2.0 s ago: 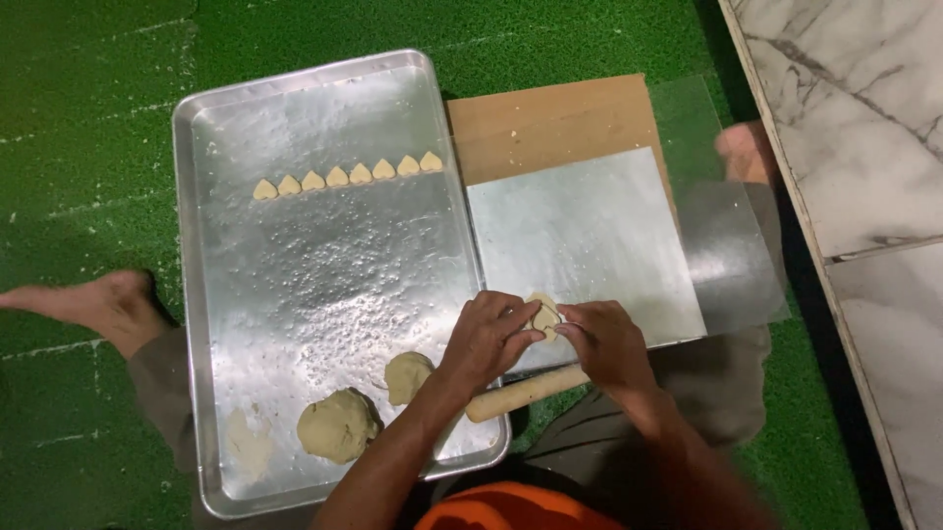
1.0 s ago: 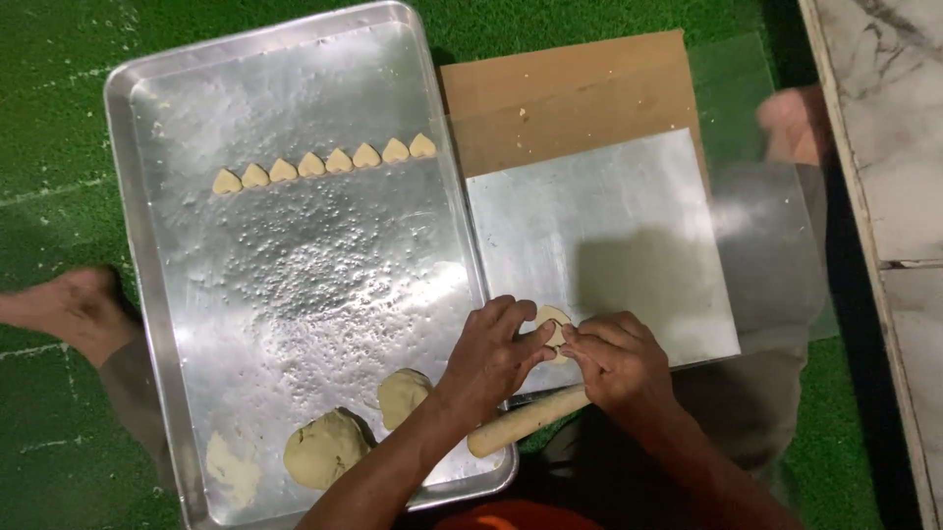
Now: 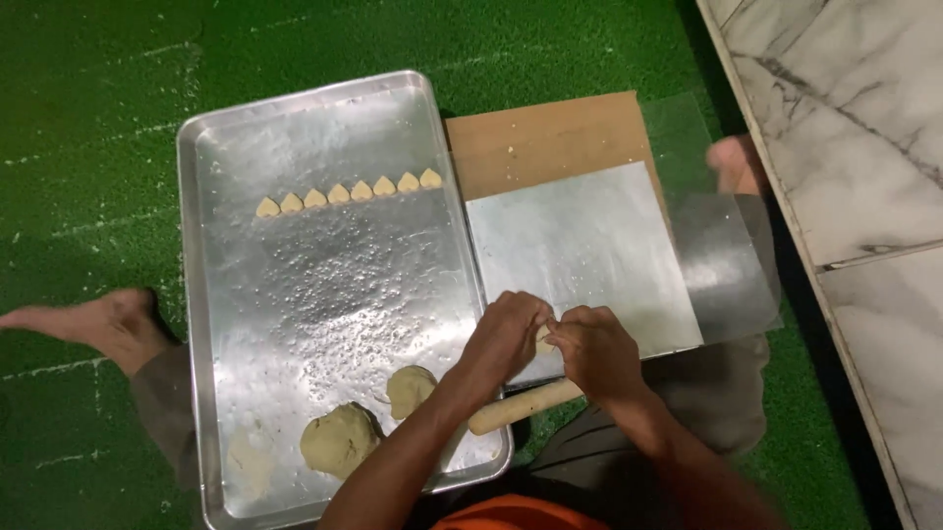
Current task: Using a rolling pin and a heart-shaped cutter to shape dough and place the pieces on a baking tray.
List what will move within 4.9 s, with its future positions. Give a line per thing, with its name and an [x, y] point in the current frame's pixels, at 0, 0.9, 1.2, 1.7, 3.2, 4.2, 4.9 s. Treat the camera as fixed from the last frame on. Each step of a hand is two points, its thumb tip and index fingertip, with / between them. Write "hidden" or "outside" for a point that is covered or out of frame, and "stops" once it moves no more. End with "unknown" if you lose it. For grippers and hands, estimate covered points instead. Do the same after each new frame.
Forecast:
heart-shaped metal cutter: [544, 319] [543, 325] [543, 325] [543, 325] [517, 302] stops
small piece of dough: [544, 340] [545, 339] [546, 351] [544, 363] hidden hidden hidden
left hand: [539, 316]/[534, 331] [533, 349]/[529, 346] [529, 365]/[532, 365] [520, 364]/[526, 359] [517, 339]/[523, 312] [523, 342]/[527, 313] [525, 345]/[531, 315]
right hand: [554, 339]/[557, 338] [555, 340]/[558, 328] [558, 351]/[559, 346] [562, 391]/[552, 383] [546, 338]/[547, 316] [538, 348]/[542, 315] [544, 337]/[546, 326]

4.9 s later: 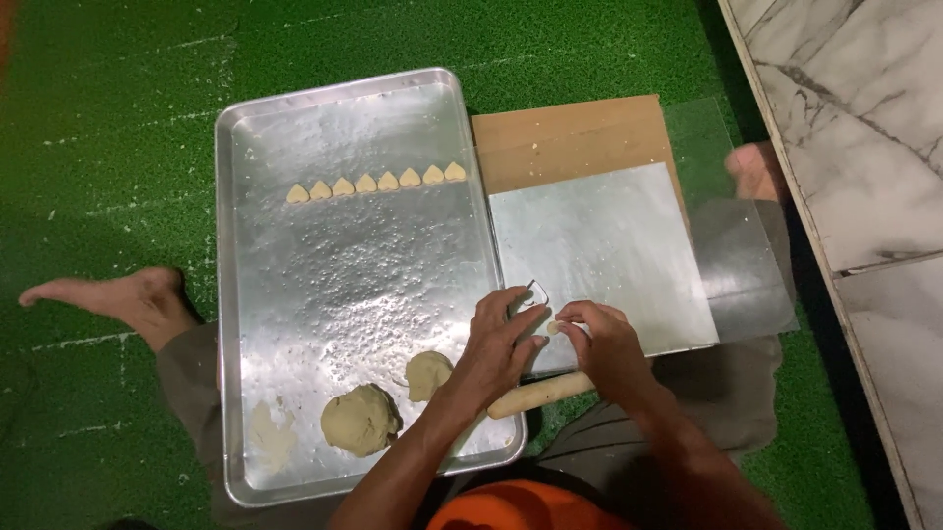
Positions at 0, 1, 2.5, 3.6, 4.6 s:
heart-shaped dough piece: [556, 327] [542, 341] [284, 199] stops
left hand: [543, 335]/[550, 306] [542, 356]/[542, 326] [280, 210]/[280, 197] [273, 207]/[268, 197] [281, 207]/[282, 207]
right hand: [561, 330]/[563, 319] [562, 326]/[564, 289] [606, 324]/[597, 318] stops

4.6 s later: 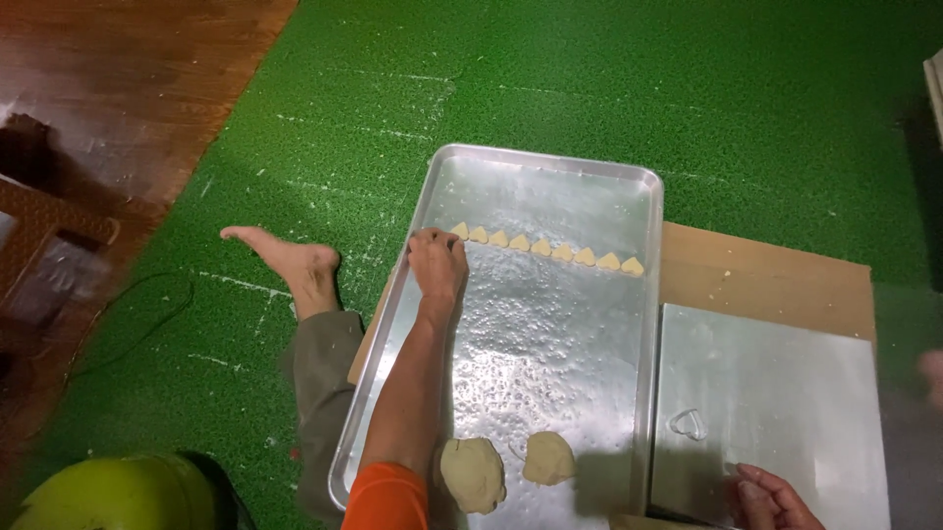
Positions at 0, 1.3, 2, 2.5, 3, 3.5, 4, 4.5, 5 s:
heart-shaped dough piece: [460, 231] [461, 232] [461, 230] [459, 231] [459, 230] [457, 231] [458, 229] [460, 225] [465, 251]
left hand: [457, 242]/[457, 242] [447, 243]/[450, 233] [462, 242]/[450, 231] [449, 231]/[449, 231] [449, 229]/[451, 229] [450, 236]/[449, 230] [449, 234]/[450, 234] [453, 236]/[449, 238] [444, 296]/[450, 280]
right hand: [751, 489]/[740, 475] [751, 484]/[739, 473] [751, 491]/[744, 477] [754, 494]/[745, 479] [753, 490]/[744, 475] [755, 491]/[746, 476] [755, 492]/[746, 474] [758, 488]/[749, 473] [761, 489]/[760, 481]

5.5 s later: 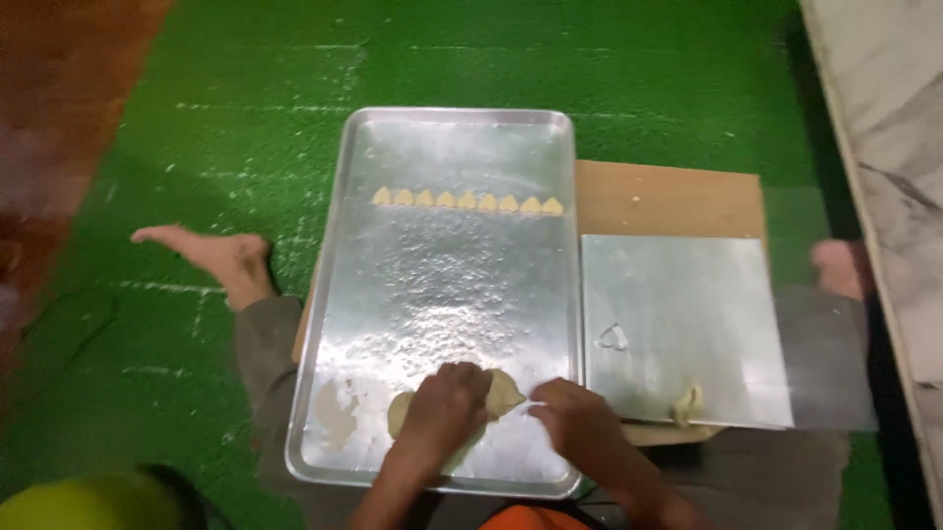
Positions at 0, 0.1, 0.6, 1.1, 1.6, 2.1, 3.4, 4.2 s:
small piece of dough: [687, 405] [687, 405] [687, 405] [687, 405] [687, 399] hidden [583, 409] [586, 400]
left hand: [487, 413]/[485, 379] [490, 418]/[488, 386] [498, 413]/[493, 386] [495, 409]/[494, 394] [484, 405]/[482, 387] [551, 425]/[554, 408] [579, 422]/[587, 404] [571, 393]/[578, 385]
right hand: [543, 422]/[537, 401] [520, 424]/[518, 396] [517, 412]/[509, 387] [521, 415]/[523, 405] [703, 403]/[699, 392] [702, 410]/[702, 396] [597, 418]/[588, 404] [601, 401]/[603, 392]

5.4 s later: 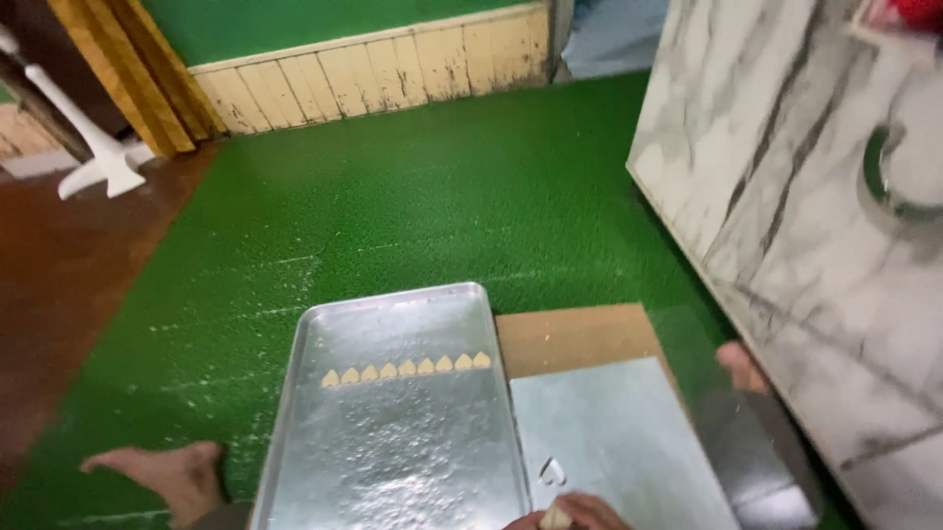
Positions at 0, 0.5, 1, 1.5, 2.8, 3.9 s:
small piece of dough: [554, 518] [557, 498] [563, 522] [570, 526] outside outside
right hand: [576, 505]/[568, 497] [576, 508]/[571, 493] [583, 529]/[578, 509] outside/[569, 526] outside/[584, 522] outside/[597, 502]

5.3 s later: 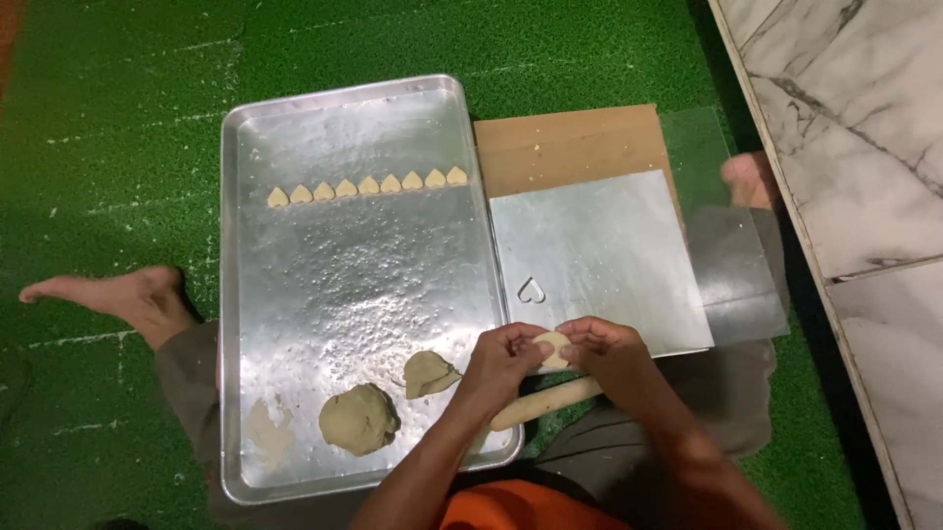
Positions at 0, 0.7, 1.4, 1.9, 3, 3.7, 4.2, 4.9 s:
wooden rolling pin: [567, 393] [567, 393] [562, 395] [527, 403] [539, 344] [538, 311] [538, 340] [535, 307]
small piece of dough: [553, 349] [559, 329] stops
left hand: [548, 350]/[548, 338] [541, 348]/[544, 342] [536, 435]/[515, 395] [448, 407]/[458, 395] [447, 343]/[465, 347] [461, 274]/[444, 257] [473, 326]/[458, 299] [569, 375]/[565, 312]
right hand: [562, 351]/[559, 333] [572, 318]/[562, 311] [597, 352]/[592, 342] [553, 317]/[545, 299] [622, 319]/[624, 291] [602, 256]/[610, 218] [607, 313]/[619, 273] [591, 256]/[609, 218]

